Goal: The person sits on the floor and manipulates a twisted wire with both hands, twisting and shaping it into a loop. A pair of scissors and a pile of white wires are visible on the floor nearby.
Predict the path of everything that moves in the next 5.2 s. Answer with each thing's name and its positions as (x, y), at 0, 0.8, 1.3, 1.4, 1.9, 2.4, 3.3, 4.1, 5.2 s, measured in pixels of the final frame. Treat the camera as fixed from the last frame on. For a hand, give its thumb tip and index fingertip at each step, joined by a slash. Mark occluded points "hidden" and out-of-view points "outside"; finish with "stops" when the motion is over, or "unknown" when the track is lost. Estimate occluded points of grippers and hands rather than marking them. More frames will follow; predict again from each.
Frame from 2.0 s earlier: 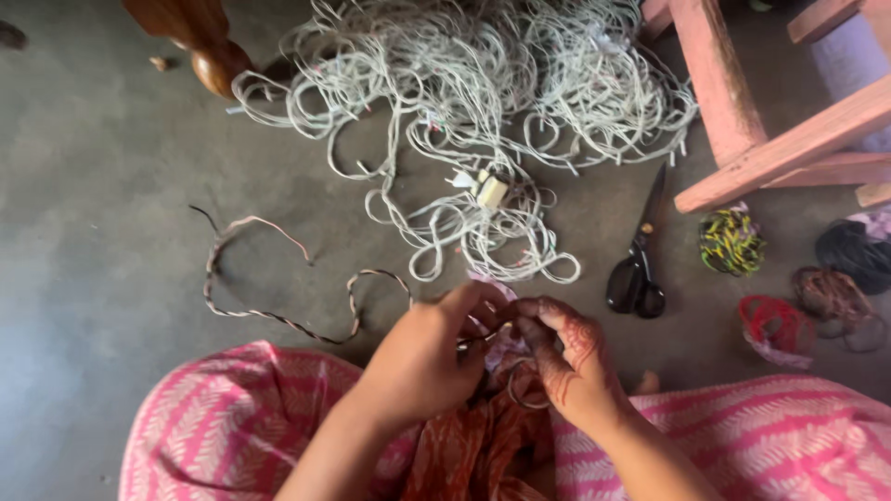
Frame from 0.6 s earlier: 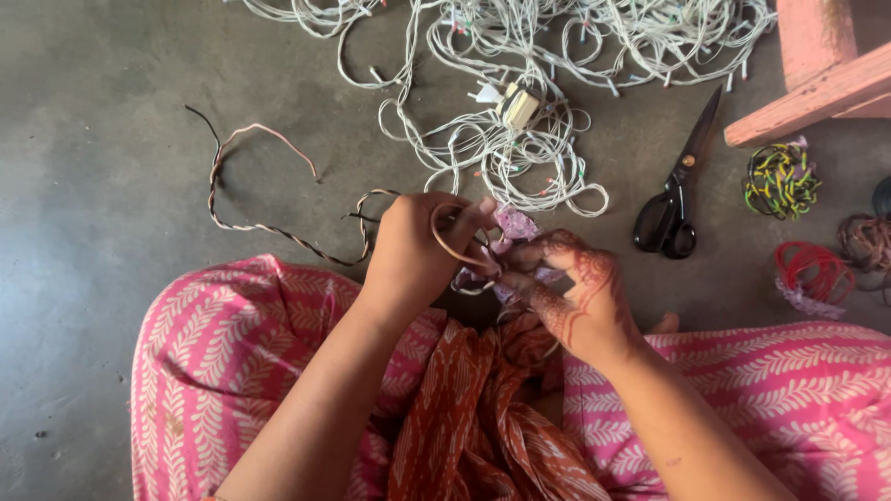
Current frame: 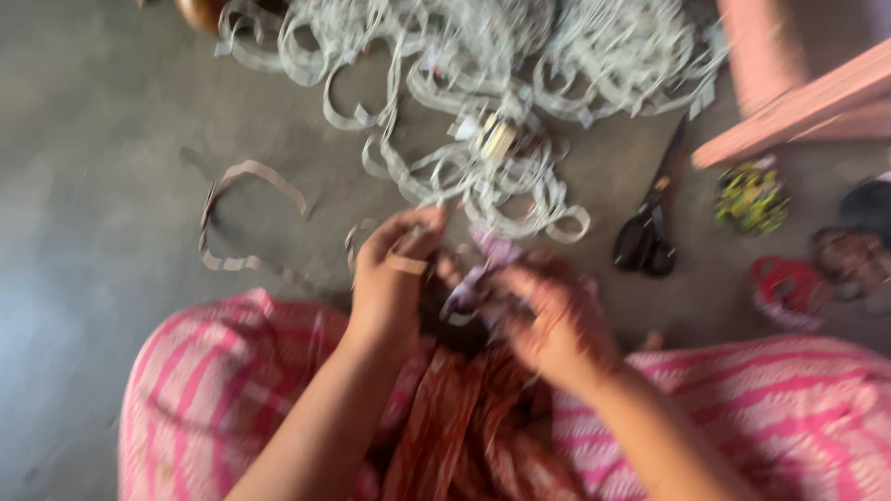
twisted black and pink wire: (352, 239) (319, 287) (350, 243) (355, 246) (350, 253) (301, 288) (360, 271) (365, 281) (481, 243)
left hand: (434, 222)/(441, 221) (449, 233)/(480, 170) (471, 269)/(479, 201) (493, 292)/(504, 234) (478, 250)/(455, 223) (451, 249)/(449, 243) (466, 262)/(455, 249) (496, 287)/(503, 308) (447, 252)/(486, 219)
right hand: (488, 309)/(489, 282) (500, 303)/(500, 283) (550, 288)/(527, 261) (550, 285)/(526, 255) (539, 303)/(512, 270) (535, 302)/(510, 262) (540, 300)/(512, 272) (562, 296)/(540, 262) (556, 290)/(543, 260)

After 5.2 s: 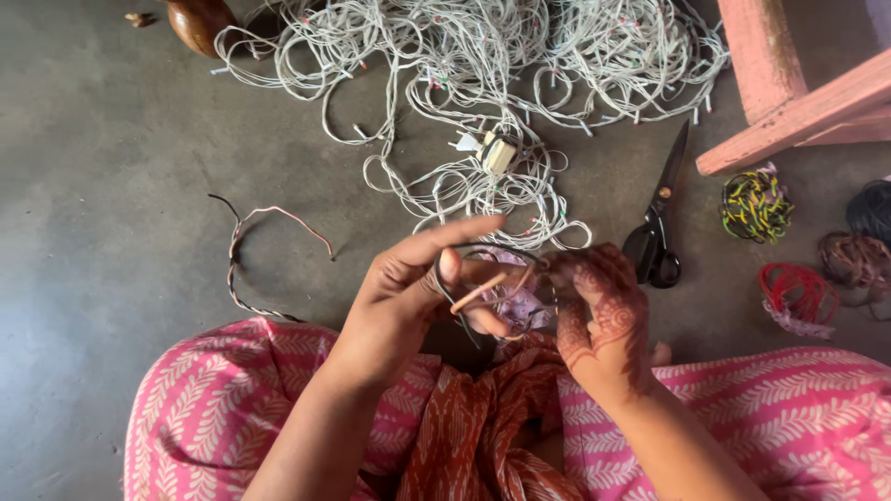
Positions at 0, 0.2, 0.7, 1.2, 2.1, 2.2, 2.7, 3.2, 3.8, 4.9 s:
twisted black and pink wire: (487, 248) (463, 307) (453, 294) (383, 278) (486, 278) (487, 279) (510, 275) (375, 283) (468, 282) (372, 283)
left hand: (453, 258)/(493, 223) (458, 291)/(478, 271) (418, 227)/(429, 232) (243, 184)/(259, 180) (455, 266)/(469, 250) (458, 268)/(471, 254) (470, 278)/(496, 251) (506, 321)/(532, 266) (489, 263)/(487, 244) (491, 257)/(510, 260)
right hand: (566, 295)/(553, 264) (557, 295)/(541, 268) (548, 305)/(528, 268) (547, 293)/(530, 265) (537, 295)/(515, 277) (539, 294)/(517, 276) (562, 281)/(544, 253) (570, 279)/(554, 244) (562, 268)/(550, 254) (526, 297)/(508, 283)

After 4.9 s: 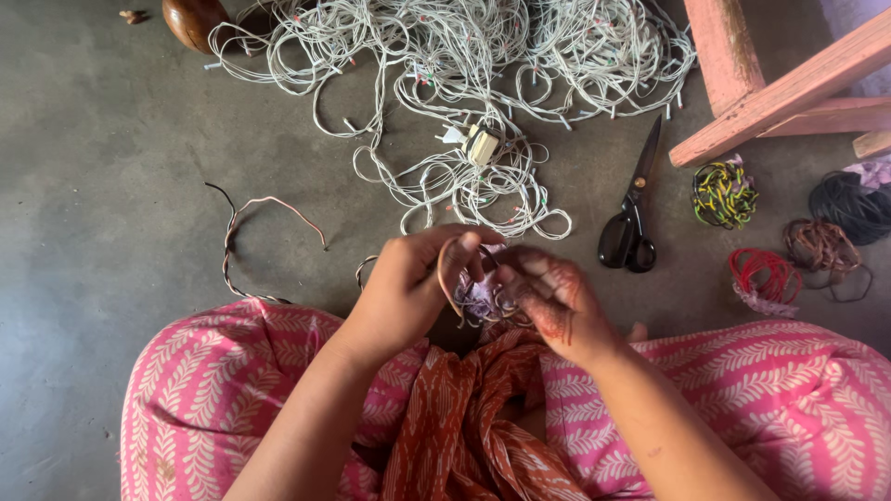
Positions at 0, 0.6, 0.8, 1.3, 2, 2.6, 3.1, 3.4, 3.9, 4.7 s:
twisted black and pink wire: (361, 269) (442, 267) (439, 272) (462, 252) (362, 269) (373, 270) (498, 262) (497, 259) (495, 251) (487, 253)
left hand: (475, 239)/(493, 244) (471, 251)/(449, 235) (465, 248)/(437, 222) (430, 226)/(444, 229) (454, 312)/(489, 265) (479, 285)/(495, 256) (482, 280)/(500, 223) (481, 274)/(495, 242) (468, 259)/(476, 236) (469, 278)/(487, 240)
right hand: (509, 282)/(492, 269) (479, 287)/(480, 274) (483, 282)/(481, 269) (486, 283)/(480, 270) (505, 281)/(500, 260) (539, 242)/(538, 226) (537, 246)/(530, 231) (529, 254)/(525, 238) (517, 268)/(511, 251) (531, 276)/(518, 250)

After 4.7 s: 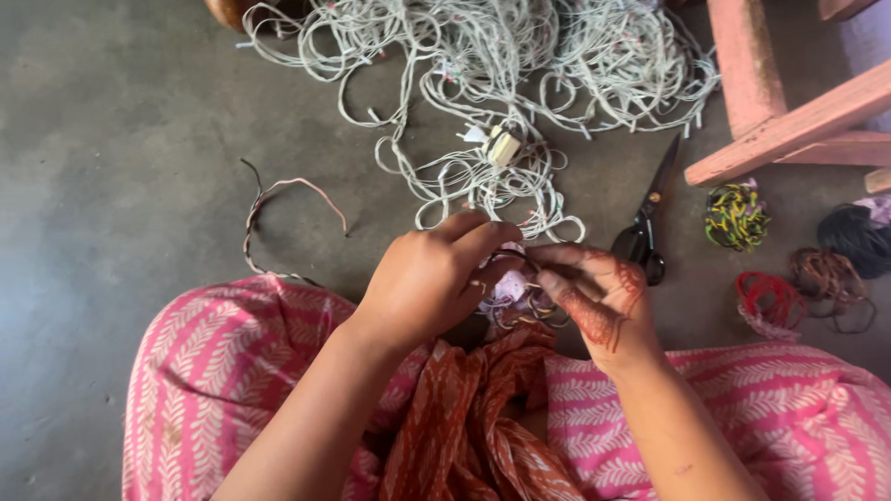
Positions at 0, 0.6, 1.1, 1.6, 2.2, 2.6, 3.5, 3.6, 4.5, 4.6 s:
twisted black and pink wire: (508, 253) (521, 319) (387, 273) (389, 274) (397, 273) (307, 280) (386, 269) (390, 270) (491, 273) (485, 263)
left hand: (490, 275)/(511, 240) (482, 280)/(512, 252) (519, 271)/(532, 274) (507, 268)/(471, 236) (494, 295)/(527, 248) (481, 282)/(495, 240) (492, 278)/(504, 252) (487, 274)/(505, 254) (489, 262)/(478, 270) (481, 252)/(474, 262)
right hand: (548, 279)/(537, 253) (544, 294)/(531, 272) (570, 289)/(556, 271) (532, 292)/(534, 270) (518, 288)/(520, 276) (508, 308)/(510, 263) (532, 271)/(530, 247) (531, 275)/(529, 252) (509, 278)/(507, 261) (504, 282)/(507, 254)

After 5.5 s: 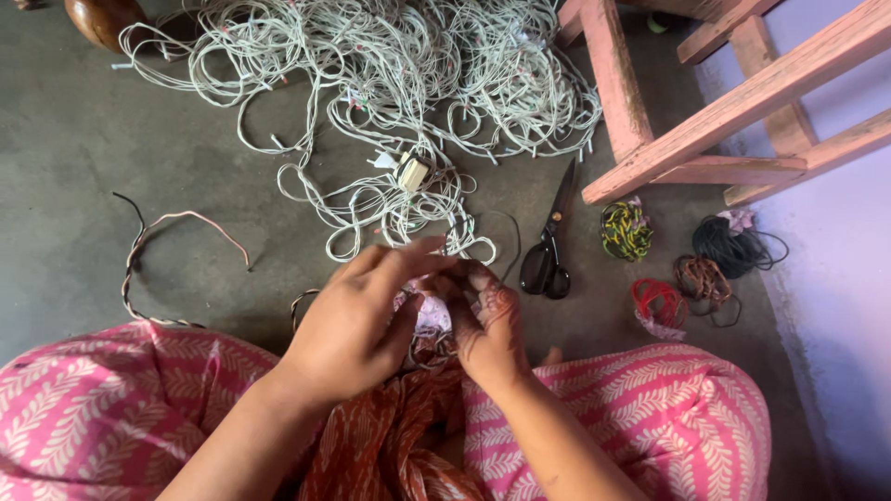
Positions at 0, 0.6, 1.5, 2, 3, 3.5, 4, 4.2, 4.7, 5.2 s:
twisted black and pink wire: (297, 302) (414, 328) (297, 302) (430, 317) (418, 309) (422, 291) (294, 304) (292, 306) (184, 326) (404, 326)
left hand: (413, 304)/(435, 237) (394, 289)/(402, 241) (406, 303)/(413, 278) (404, 286)/(398, 259) (409, 287)/(406, 268) (415, 273)/(396, 257) (410, 295)/(392, 206) (408, 308)/(445, 226) (424, 314)/(476, 269) (397, 304)/(382, 264)
right hand: (445, 294)/(437, 271) (428, 298)/(427, 279) (543, 245)/(519, 264) (477, 269)/(465, 271) (451, 295)/(444, 286) (452, 291)/(451, 270) (449, 296)/(446, 276) (462, 293)/(457, 276) (462, 312)/(449, 290) (438, 333)/(426, 320)

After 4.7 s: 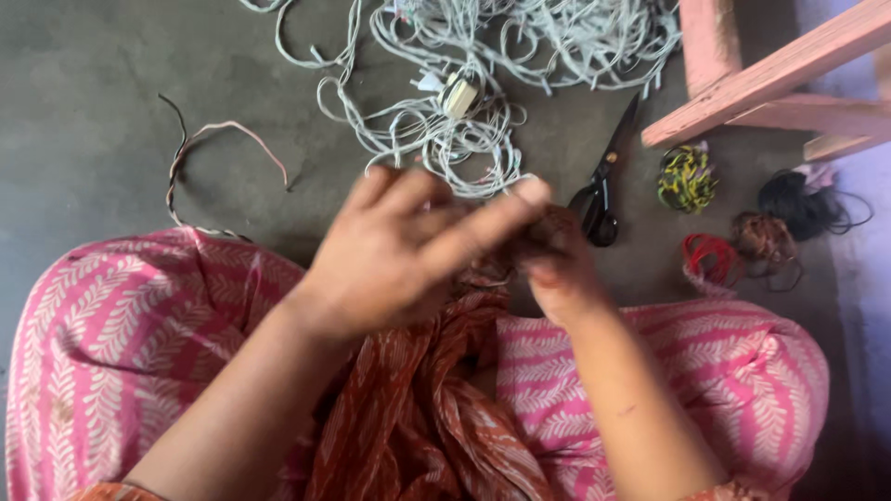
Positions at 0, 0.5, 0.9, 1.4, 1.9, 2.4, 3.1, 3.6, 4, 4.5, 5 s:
twisted black and pink wire: (230, 235) (447, 260) (444, 241) (451, 230) (450, 241) (452, 246) (458, 257) (457, 268) (429, 290) (409, 301) (437, 267)
left hand: (473, 243)/(540, 192) (441, 235)/(427, 193) (434, 272)/(462, 204) (465, 232)/(458, 208) (442, 205)/(461, 177) (425, 239)/(465, 208) (430, 250)/(466, 217) (441, 259)/(471, 216) (429, 197)/(467, 244) (438, 220)/(466, 218) (450, 217)/(468, 177)
right hand: (511, 248)/(497, 225) (481, 269)/(470, 256) (495, 263)/(481, 249) (503, 245)/(491, 231) (494, 244)/(483, 234) (492, 245)/(473, 232) (474, 247)/(470, 230) (481, 253)/(482, 241) (508, 267)/(513, 244) (492, 254)/(481, 229) (466, 225)/(457, 221)

